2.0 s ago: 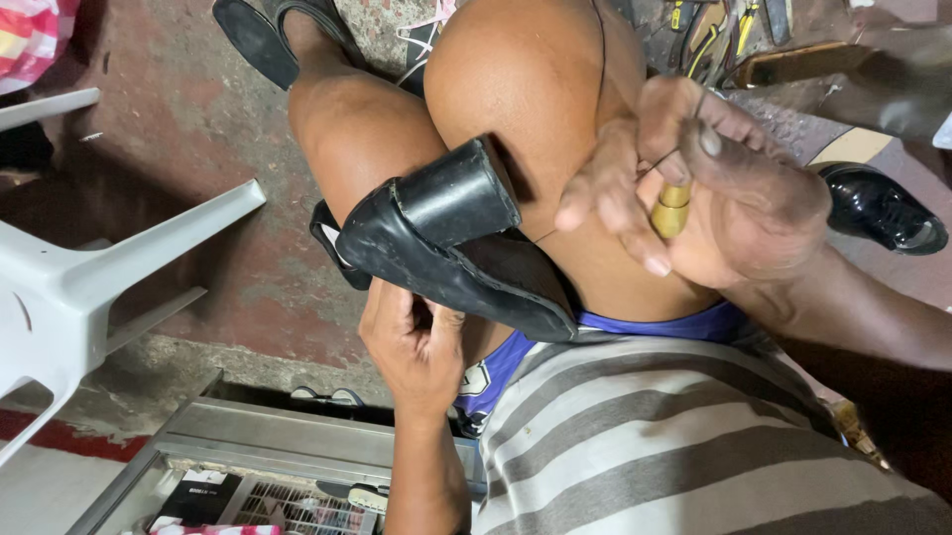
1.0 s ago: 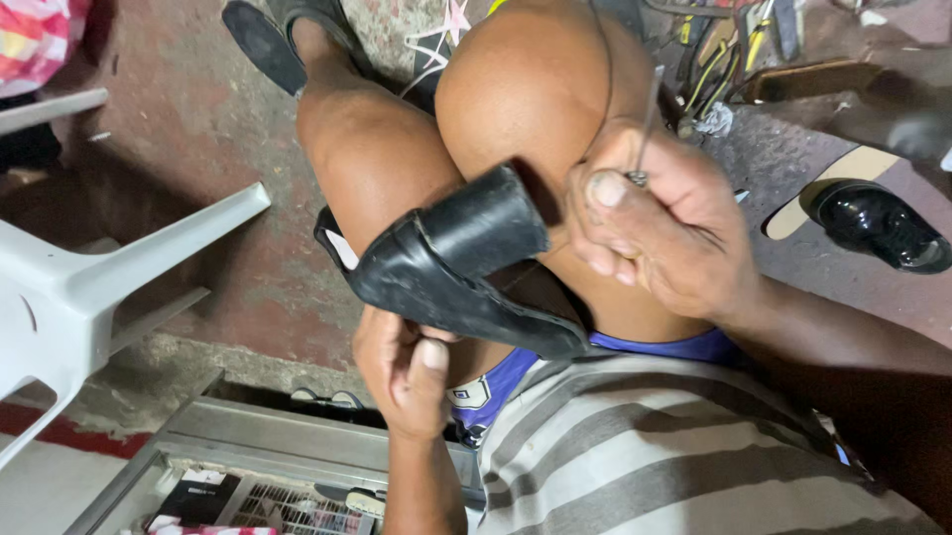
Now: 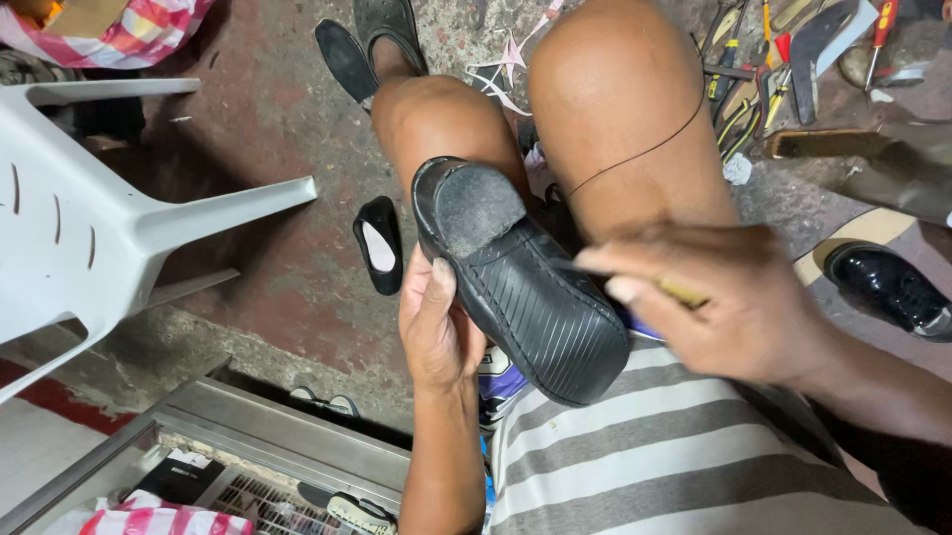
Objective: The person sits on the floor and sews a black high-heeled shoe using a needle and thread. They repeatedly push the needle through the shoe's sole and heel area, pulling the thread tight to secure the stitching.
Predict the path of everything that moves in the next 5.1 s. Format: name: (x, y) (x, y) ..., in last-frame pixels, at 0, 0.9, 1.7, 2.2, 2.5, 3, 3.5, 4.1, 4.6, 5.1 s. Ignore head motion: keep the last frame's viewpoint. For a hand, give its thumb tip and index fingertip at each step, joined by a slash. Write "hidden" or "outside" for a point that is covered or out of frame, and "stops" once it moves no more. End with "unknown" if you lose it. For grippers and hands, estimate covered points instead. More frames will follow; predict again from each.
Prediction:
black high-heeled shoe: (509, 278) (506, 254) (501, 228) (503, 236) (503, 226) (506, 233) (508, 222) stops
wooden-handled sewing awl: (654, 282) (535, 247) (554, 213) (545, 222) (612, 223) (591, 227) (584, 229) (589, 236) (590, 232) (572, 222)
left hand: (439, 264)/(452, 220) (462, 254)/(464, 217) (506, 257)/(478, 221) (505, 265)/(484, 232) (503, 269)/(478, 232) (485, 260)/(481, 242) (481, 249)/(474, 235) (490, 263)/(473, 244) (493, 260)/(485, 237) (505, 259)/(476, 231)
right hand: (617, 286)/(596, 254) (563, 266)/(522, 237) (605, 250)/(557, 204) (590, 258)/(544, 218) (609, 245)/(596, 214) (602, 250)/(623, 214) (590, 256)/(608, 222) (626, 251)/(619, 233) (597, 253)/(597, 234) (571, 241)/(564, 240)

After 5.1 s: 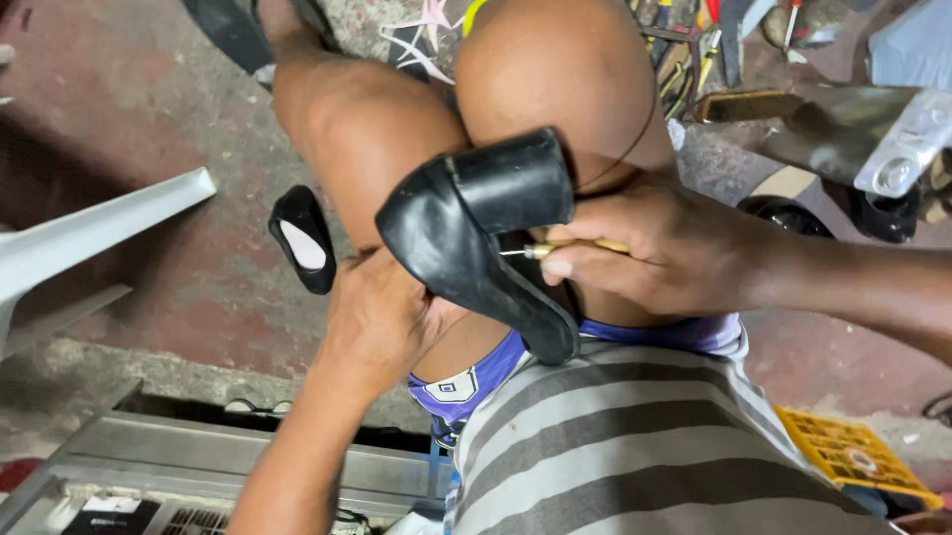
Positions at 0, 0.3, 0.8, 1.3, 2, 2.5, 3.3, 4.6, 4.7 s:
black high-heeled shoe: (469, 250) (475, 259) (515, 239) (482, 239) (476, 241) (480, 245) (475, 248) (490, 222) (487, 221)
wooden-handled sewing awl: (550, 250) (554, 256) (568, 234) (559, 234) (559, 236) (558, 240) (564, 249) (665, 243) (669, 241)
black thread: (632, 149) (394, 311) (365, 317) (454, 337) (663, 134) (649, 151) (643, 153) (629, 152) (634, 152)
left hand: (476, 290)/(441, 263) (293, 324)/(326, 321) (477, 322)/(447, 292) (325, 343)/(355, 340) (459, 262)/(467, 260) (454, 285)/(459, 286) (520, 261)/(485, 257) (591, 264)/(575, 239) (585, 257)/(572, 237)
right hand: (553, 274)/(542, 268) (566, 270)/(550, 272) (590, 250)/(557, 241) (571, 244)/(550, 237) (570, 249)/(550, 235) (581, 253)/(569, 240) (585, 259)/(585, 275) (689, 263)/(672, 250) (688, 262)/(668, 248)

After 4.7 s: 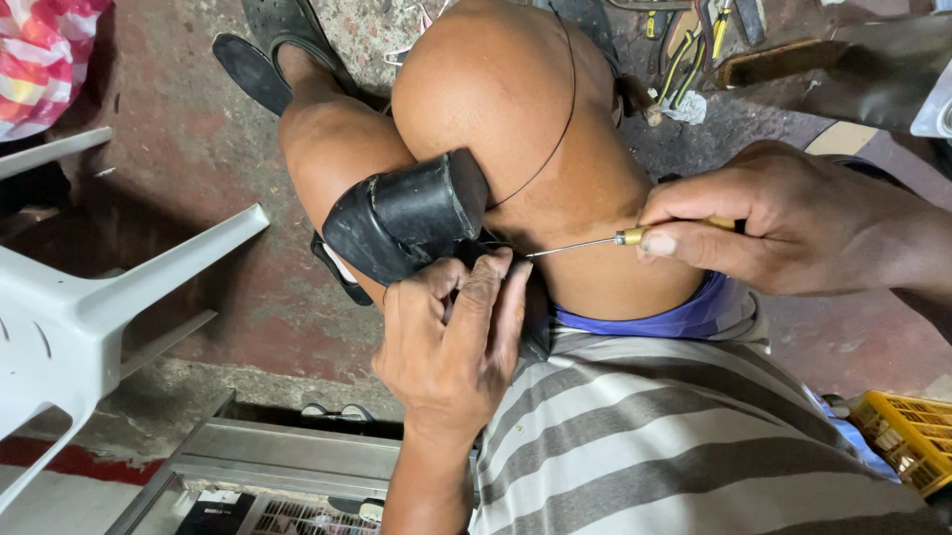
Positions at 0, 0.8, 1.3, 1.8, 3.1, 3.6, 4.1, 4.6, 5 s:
black high-heeled shoe: (428, 241) (430, 259) (430, 259) (416, 237) (433, 232) (442, 254) (445, 245) (437, 263) (438, 266)
wooden-handled sewing awl: (629, 236) (623, 135) (612, 266) (580, 276) (499, 285) (542, 277) (540, 266) (576, 263) (541, 241)
black thread: (547, 160) (527, 179) (513, 228) (480, 291) (488, 283) (519, 257) (432, 309) (504, 251) (501, 243)
left hand: (524, 266)/(496, 250) (344, 335)/(328, 305) (373, 301)/(346, 275) (492, 302)/(427, 236) (484, 298)/(384, 240) (446, 299)/(394, 282) (336, 305)/(351, 346) (423, 298)/(375, 274) (435, 280)/(429, 268)
right hand: (646, 258)/(634, 243) (604, 140)/(612, 125) (608, 258)/(605, 248) (552, 303)/(538, 278) (527, 293)/(503, 268) (485, 338)/(481, 213) (477, 307)/(457, 207) (550, 336)/(533, 175) (502, 325)/(519, 208)

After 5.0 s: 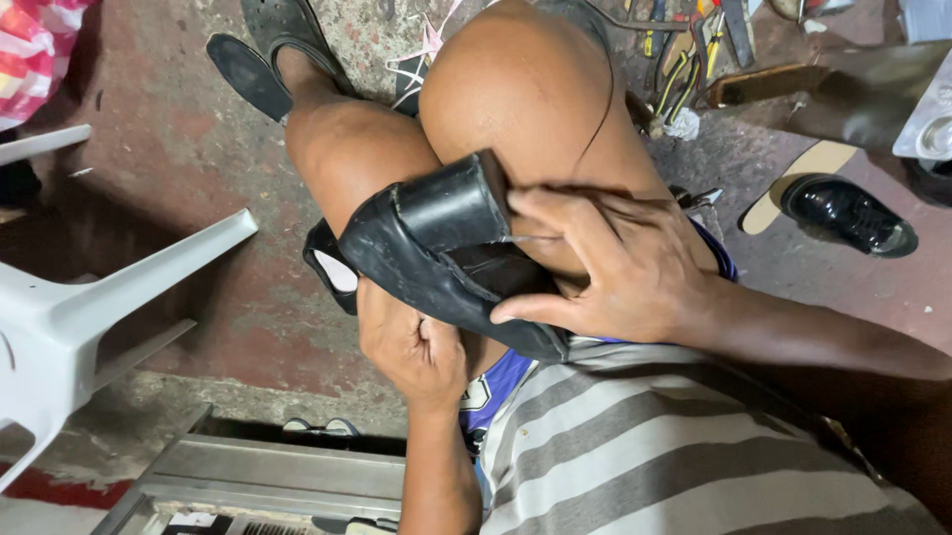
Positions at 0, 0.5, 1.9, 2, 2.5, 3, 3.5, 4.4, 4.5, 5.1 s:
black high-heeled shoe: (443, 265) (439, 265) (440, 282) (438, 276) (450, 289) (438, 271) (470, 311) (474, 319) (473, 316) (471, 308)
wooden-handled sewing awl: (550, 239) (614, 224) (605, 178) (603, 178) (592, 199) (610, 231) (651, 234) (468, 303) (470, 300) (474, 298)
black thread: (503, 244) (517, 255) (503, 268) (504, 263) (515, 279) (504, 255) (609, 183) stops
left hand: (441, 278)/(435, 266) (421, 301)/(413, 296) (448, 296)/(428, 280) (449, 287)/(436, 286) (449, 298)/(422, 330) (447, 292)/(422, 261) (387, 321)/(396, 263) (404, 326)/(407, 270) (410, 320)/(410, 271) (417, 320)/(418, 280)
right hand: (508, 324)/(529, 206) (562, 252)/(581, 252) (596, 191)/(595, 231) (597, 195)/(597, 236) (565, 215)/(587, 252) (609, 186)/(577, 217) (645, 247)/(634, 216) (511, 315)/(467, 294) (509, 309)/(469, 291) (520, 310)/(472, 290)

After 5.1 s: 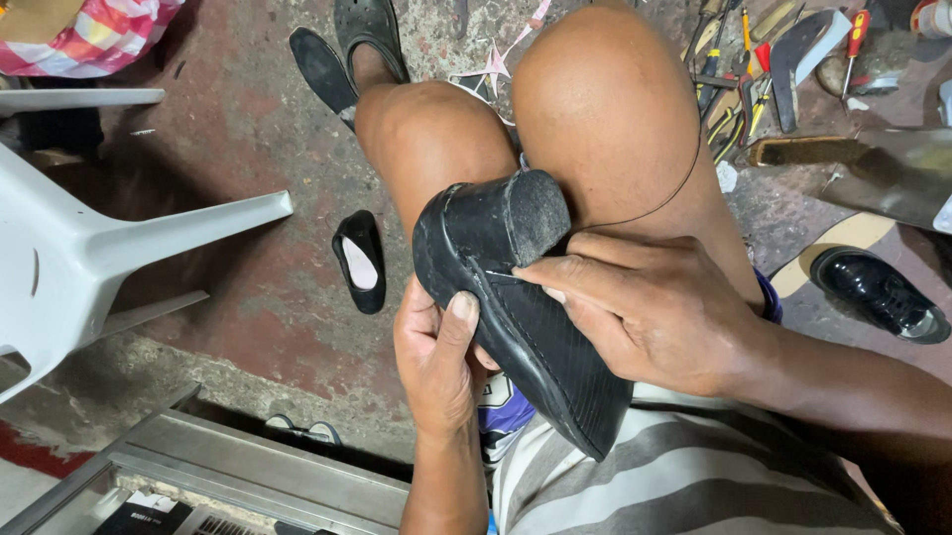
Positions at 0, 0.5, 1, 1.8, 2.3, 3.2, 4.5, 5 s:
black high-heeled shoe: (509, 300) (508, 282) (511, 271) (512, 269) (511, 265) (501, 285) (503, 260) (508, 262)
wooden-handled sewing awl: (528, 278) (541, 257) (556, 228) (539, 231) (520, 240) (578, 245) (594, 240) (598, 241)
black thread: (665, 201) (665, 201) (665, 201) hidden hidden (436, 297) (682, 151) (686, 152)
left hand: (463, 295)/(467, 261) (492, 286)/(474, 248) (517, 278)/(483, 253) (498, 290)/(481, 263) (497, 285)/(486, 270) (375, 307)/(401, 314) (440, 266)/(466, 264) (489, 275)/(491, 266)
right hand: (569, 297)/(529, 268) (579, 295)/(556, 254) (594, 258)/(612, 234) (626, 261)/(592, 233) (588, 248)/(580, 235) (578, 257)/(596, 220) (601, 255)/(609, 238) (605, 258)/(615, 239)

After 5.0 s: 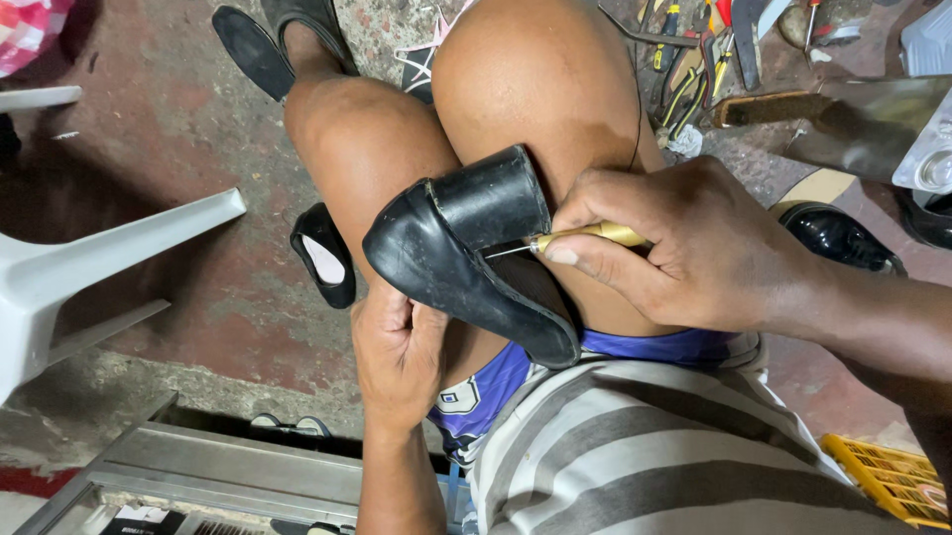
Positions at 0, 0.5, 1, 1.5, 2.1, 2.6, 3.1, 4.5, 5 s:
black high-heeled shoe: (461, 265) (458, 260) (453, 255) (452, 255) (460, 252) (457, 240) (458, 254) (458, 254) (441, 261)
wooden-handled sewing awl: (550, 239) (550, 239) (540, 249) (617, 237) (663, 246) (649, 247) (625, 194) (554, 288) (499, 289)
black thread: (637, 134) (630, 130) (629, 138) (609, 209) (549, 265) (551, 257) (443, 280) (456, 309) (424, 310)
left hand: (442, 281)/(445, 270) (437, 290)/(442, 296) (493, 266)/(469, 271) (472, 264)/(455, 270) (494, 313)/(445, 311) (540, 274)/(522, 266) (412, 314)/(374, 300) (408, 279)/(385, 257) (376, 286)/(344, 259)
right hand: (558, 257)/(568, 235) (566, 256)/(569, 236) (565, 249)/(583, 280) (650, 242)/(651, 252) (692, 262)/(668, 252) (673, 267)/(649, 251) (625, 233)/(614, 180) (564, 292)/(526, 256) (498, 296)/(491, 268)

